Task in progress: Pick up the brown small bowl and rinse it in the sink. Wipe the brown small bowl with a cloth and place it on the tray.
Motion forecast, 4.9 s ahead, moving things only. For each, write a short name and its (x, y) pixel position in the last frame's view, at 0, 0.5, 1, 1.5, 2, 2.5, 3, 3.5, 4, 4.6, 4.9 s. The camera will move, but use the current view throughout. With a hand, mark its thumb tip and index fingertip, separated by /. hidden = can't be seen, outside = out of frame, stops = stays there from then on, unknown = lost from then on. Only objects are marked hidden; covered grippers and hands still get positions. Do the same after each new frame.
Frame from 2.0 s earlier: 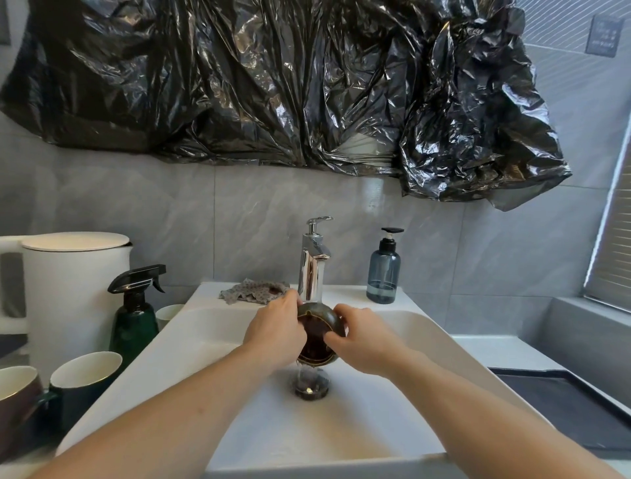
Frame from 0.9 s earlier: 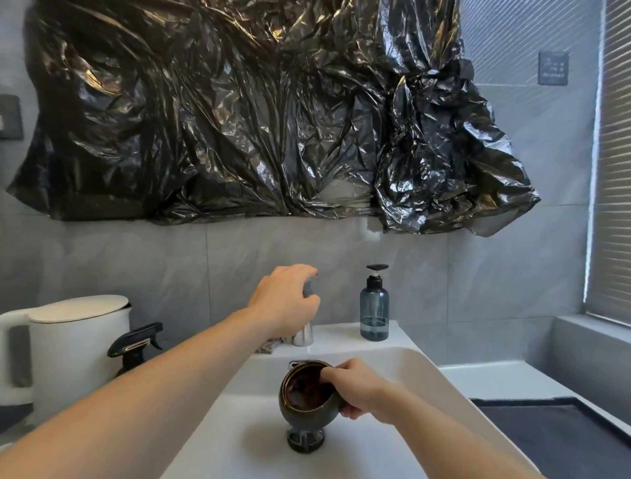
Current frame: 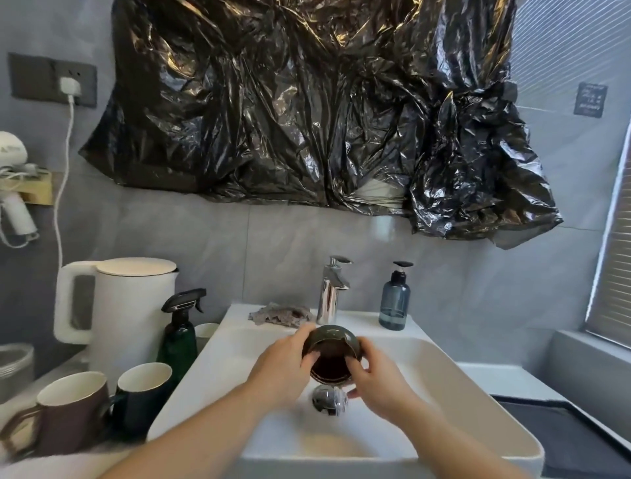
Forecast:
small brown ceramic bowl: (331, 354) (331, 354) (327, 359) (328, 364) (321, 365) (330, 379) (305, 373) (294, 380) (289, 384) (292, 382) (300, 370)
gray cloth: (281, 315) (281, 315) (281, 315) (281, 315) (281, 315) (281, 315) (281, 315) (280, 316) (276, 319) (375, 344) (373, 349)
left hand: (317, 348)/(324, 329) (316, 357)/(320, 330) (311, 355)/(319, 330) (309, 357)/(317, 338) (299, 360)/(310, 343) (319, 356)/(322, 356) (295, 346)/(294, 359) (286, 347)/(282, 361) (282, 350)/(275, 362) (286, 351)/(280, 367) (295, 339)/(291, 352)
right hand: (349, 357)/(342, 346) (348, 363)/(349, 345) (340, 375)/(344, 350) (340, 379)/(343, 354) (335, 362)/(337, 346) (350, 355)/(345, 357) (336, 366)/(336, 362) (293, 313)/(294, 303) (277, 314)/(279, 310) (374, 351)/(374, 361) (380, 353)/(386, 360)

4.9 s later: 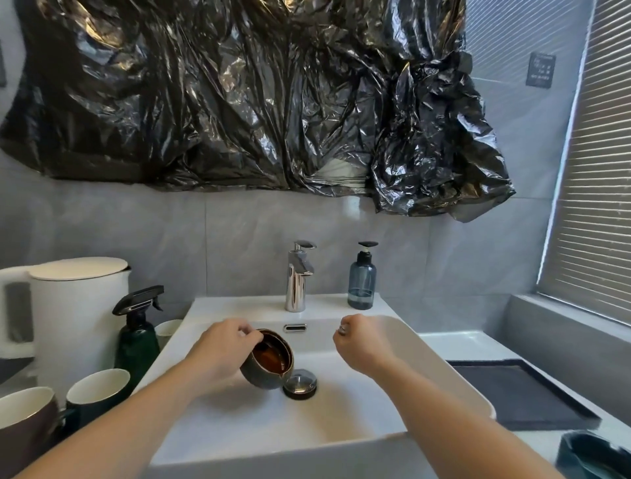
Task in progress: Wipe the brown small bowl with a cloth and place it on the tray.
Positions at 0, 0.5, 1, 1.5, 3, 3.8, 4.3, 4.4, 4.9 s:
small brown ceramic bowl: (267, 359) (289, 352) (283, 340) (280, 344) (266, 325) (301, 329) (286, 338) (294, 338) (298, 335)
gray cloth: (343, 329) (342, 329) (311, 325) (292, 327) (310, 319) (325, 326) (296, 317) (307, 306) (322, 334)
left hand: (260, 329)/(257, 343) (280, 325)/(276, 334) (269, 317)/(267, 325) (273, 312)/(274, 323) (241, 307)/(247, 316) (307, 342)/(303, 344) (289, 324)/(288, 336) (291, 323)/(293, 339) (291, 315)/(299, 333)
right hand: (346, 334)/(352, 341) (345, 333)/(350, 342) (314, 318)/(314, 325) (290, 333)/(285, 327) (310, 317)/(303, 311) (313, 315)/(314, 317) (302, 317)/(288, 301) (315, 314)/(297, 305) (322, 314)/(309, 324)

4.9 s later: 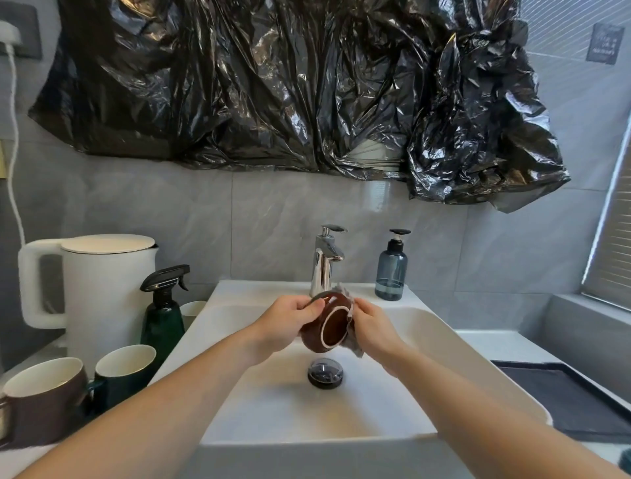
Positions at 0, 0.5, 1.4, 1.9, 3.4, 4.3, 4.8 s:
small brown ceramic bowl: (326, 322) (305, 303) (302, 297) (316, 299) (325, 314) (310, 326) (332, 323)
gray cloth: (351, 323) (325, 291) (311, 343) (335, 333) (345, 345) (323, 300) (353, 326)
left hand: (320, 301)/(327, 320) (296, 281)/(313, 293) (290, 278)/(304, 292) (294, 275)/(313, 286) (312, 288)/(330, 298) (314, 290)/(326, 309) (330, 307)/(340, 315)
right hand: (351, 302)/(337, 311) (330, 313)/(315, 278) (312, 323)/(308, 336) (351, 316)/(328, 310) (353, 311)/(334, 331) (319, 328)/(316, 280) (354, 296)/(336, 316)

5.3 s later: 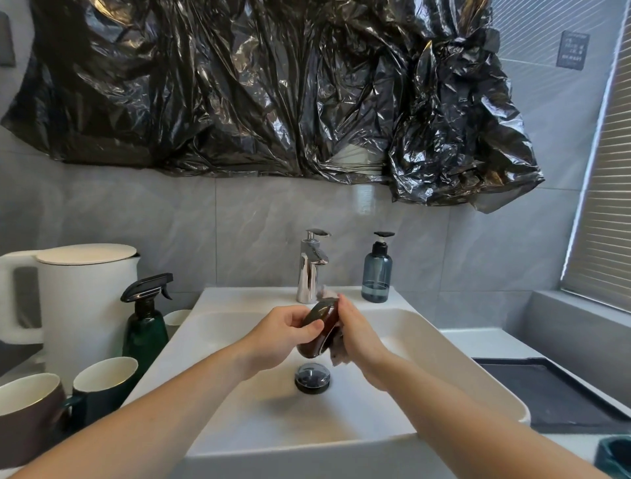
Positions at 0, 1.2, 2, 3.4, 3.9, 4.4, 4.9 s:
small brown ceramic bowl: (318, 328) (330, 320) (316, 330) (296, 309) (294, 293) (297, 304) (322, 336)
gray cloth: (338, 346) (345, 342) (316, 296) (307, 296) (325, 289) (302, 295) (332, 304)
left hand: (320, 322)/(325, 329) (319, 316)/(330, 323) (312, 315)/(320, 319) (294, 292)/(301, 289) (278, 283)/(289, 283) (290, 290)/(306, 292) (319, 324)/(326, 305)
right hand: (340, 296)/(320, 309) (346, 295)/(319, 320) (325, 299)/(316, 280) (314, 313)/(300, 284) (318, 310)/(309, 285) (313, 305)/(309, 271) (339, 300)/(321, 305)

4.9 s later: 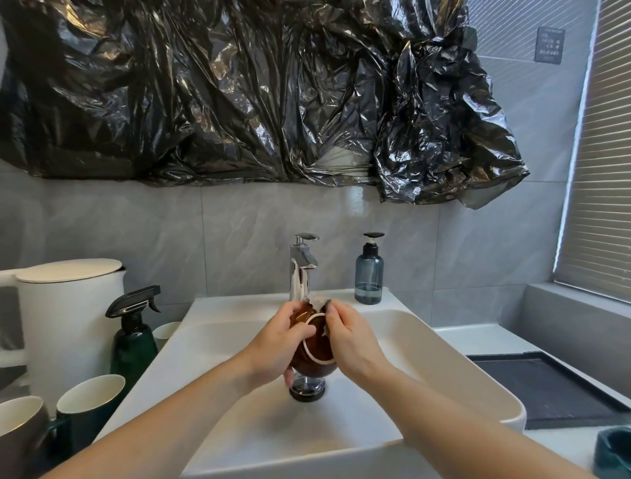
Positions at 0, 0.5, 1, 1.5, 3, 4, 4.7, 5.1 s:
small brown ceramic bowl: (314, 342) (312, 329) (317, 333) (312, 329) (310, 354) (305, 328) (301, 339) (300, 337)
gray cloth: (322, 308) (335, 355) (338, 358) (329, 314) (311, 320) (332, 344) (316, 314) (311, 309)
left hand: (310, 329)/(316, 310) (324, 343)/(311, 291) (295, 354)/(313, 337) (330, 359)/(305, 299) (297, 344)/(306, 341) (284, 326)/(293, 315) (289, 330)/(288, 331) (276, 322)/(283, 317)
right hand: (329, 304)/(312, 310) (335, 304)/(316, 315) (335, 306)/(316, 322) (331, 308)/(325, 298) (309, 323)/(297, 303) (336, 308)/(325, 331) (319, 313)/(315, 290) (324, 306)/(311, 314)

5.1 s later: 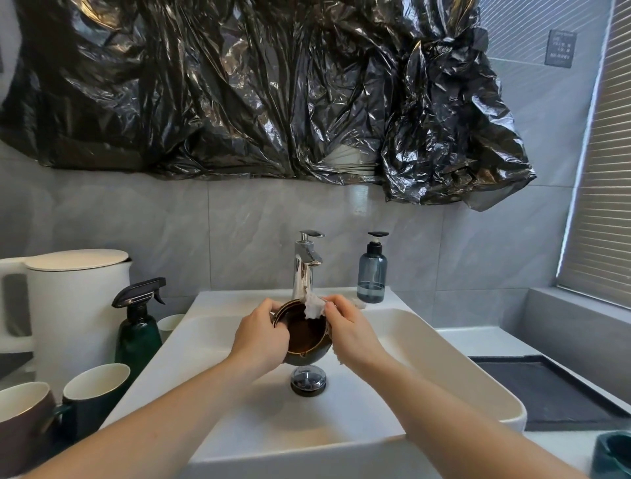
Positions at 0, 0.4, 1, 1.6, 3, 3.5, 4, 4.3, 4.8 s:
small brown ceramic bowl: (303, 333) (292, 320) (295, 332) (291, 316) (302, 310) (295, 311) (295, 320) (310, 336) (301, 336)
gray cloth: (314, 305) (325, 312) (313, 313) (316, 304) (333, 319) (326, 321) (312, 317) (317, 326) (304, 331)
left hand: (280, 317)/(287, 312) (274, 331)/(280, 321) (274, 335)/(286, 334) (278, 324)/(289, 320) (287, 305)/(299, 309) (282, 306)/(291, 308) (276, 289)/(285, 305) (299, 298)/(307, 311) (289, 299)/(298, 312)
right hand: (327, 302)/(315, 310) (324, 305)/(316, 293) (333, 318)/(317, 273) (319, 304)/(319, 292) (329, 295)/(321, 288) (323, 305)/(318, 299) (329, 323)/(311, 305) (326, 324)/(309, 306) (314, 339)/(291, 316)

